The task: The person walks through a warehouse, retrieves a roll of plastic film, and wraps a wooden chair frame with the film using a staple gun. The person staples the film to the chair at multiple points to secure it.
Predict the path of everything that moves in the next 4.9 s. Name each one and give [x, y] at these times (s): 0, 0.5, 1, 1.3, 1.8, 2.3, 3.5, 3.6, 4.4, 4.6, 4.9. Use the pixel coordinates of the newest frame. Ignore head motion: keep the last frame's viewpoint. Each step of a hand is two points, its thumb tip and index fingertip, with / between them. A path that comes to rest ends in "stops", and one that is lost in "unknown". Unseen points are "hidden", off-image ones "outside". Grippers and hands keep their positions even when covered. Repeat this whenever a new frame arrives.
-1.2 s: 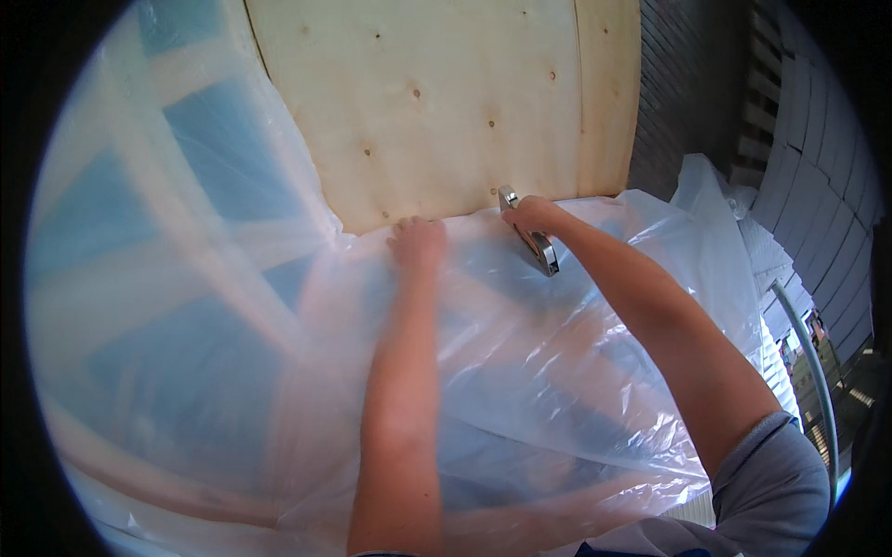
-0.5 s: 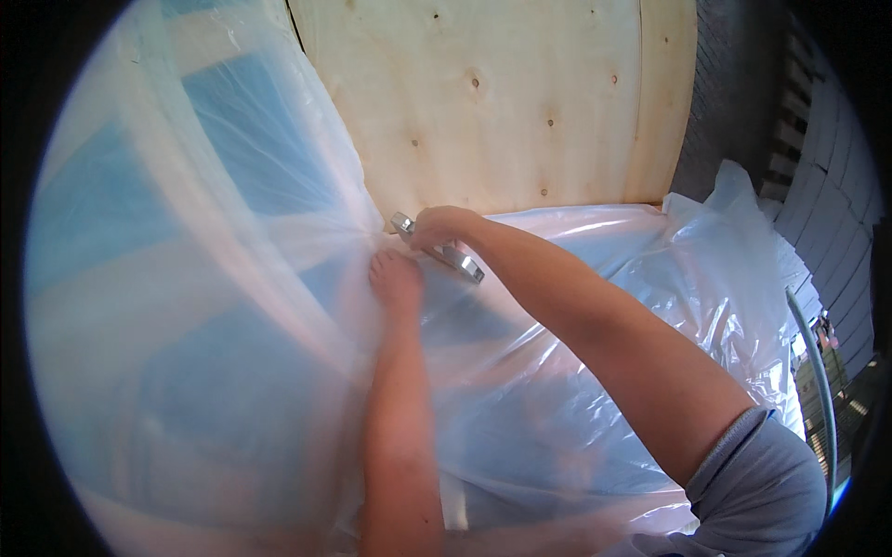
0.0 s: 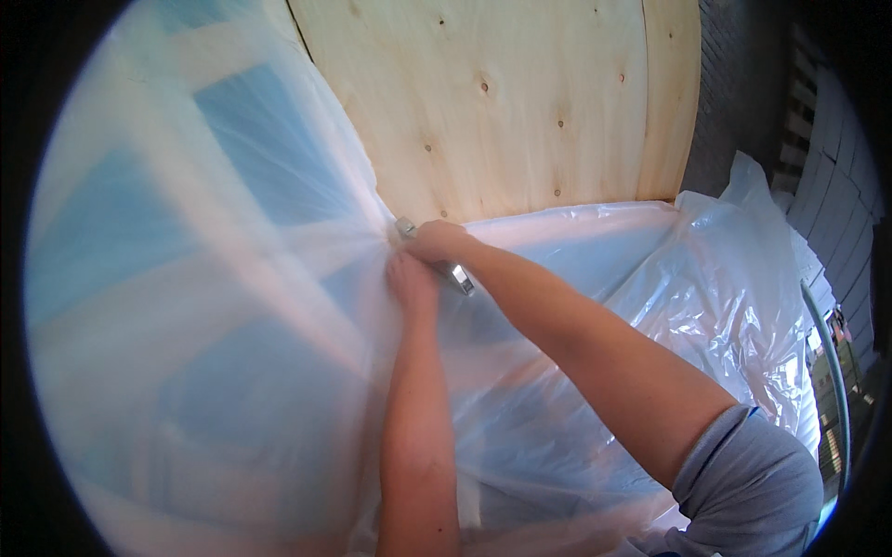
metal staple gun: [435, 256] [550, 262] [439, 358] [425, 354] [515, 366] [465, 512] [786, 333] [788, 334] [804, 385] [816, 395] [776, 343]
translucent plastic film sheet: [374, 348] [363, 391] [361, 405] [362, 421] [369, 483] [387, 519] [475, 545] [495, 546] outside outside [506, 537]
left hand: [422, 257]/[413, 250] [440, 351]/[414, 341] [428, 388]/[397, 374] [432, 388]/[405, 378] [464, 477]/[433, 466] [468, 538]/[418, 528] [569, 529]/[568, 510] [584, 525]/[578, 507] [749, 501]/[749, 498] [742, 509]/[748, 500] [741, 505]/[751, 490]
right hand: [419, 246]/[426, 246] [534, 263]/[557, 261] [407, 373]/[433, 353] [399, 371]/[425, 341] [489, 387]/[523, 360] [448, 539]/[475, 493] [775, 356]/[776, 342] [782, 356]/[785, 343] [798, 404]/[795, 393] [805, 421]/[810, 397] [767, 370]/[775, 349]

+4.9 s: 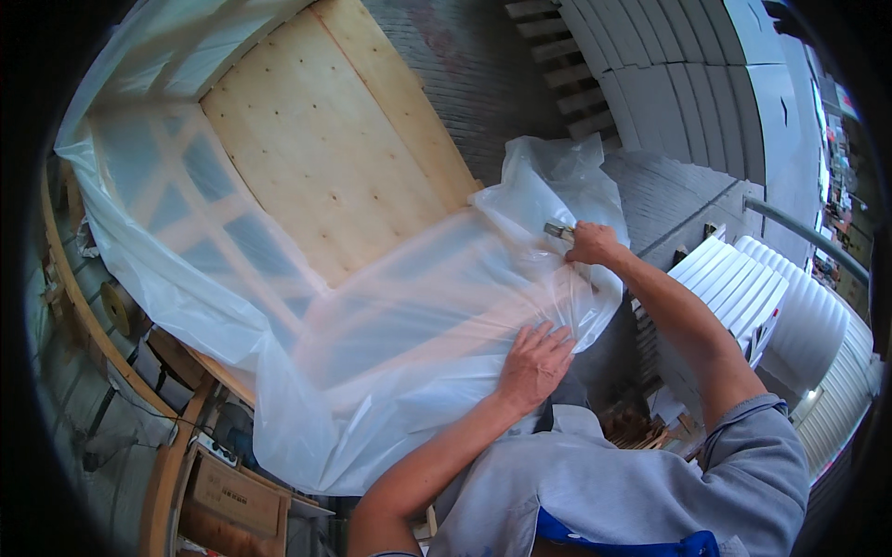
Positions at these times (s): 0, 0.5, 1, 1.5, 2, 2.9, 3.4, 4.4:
metal staple gun: [566, 234] [607, 228] [506, 235] [530, 210] [536, 226] [610, 265] [561, 215] [452, 336]
left hand: [569, 360]/[571, 342] [571, 365]/[576, 350] [576, 367]/[581, 354] [579, 370]/[584, 354] [582, 371]/[585, 355] [577, 370]/[582, 355] [574, 381]/[577, 351] [450, 432]/[417, 415]
right hand: [571, 256]/[578, 240] [610, 246]/[623, 240] [515, 239]/[519, 233] [505, 207]/[519, 207] [511, 221]/[528, 220] [584, 266]/[611, 264] [565, 227]/[568, 220] [428, 354]/[458, 332]

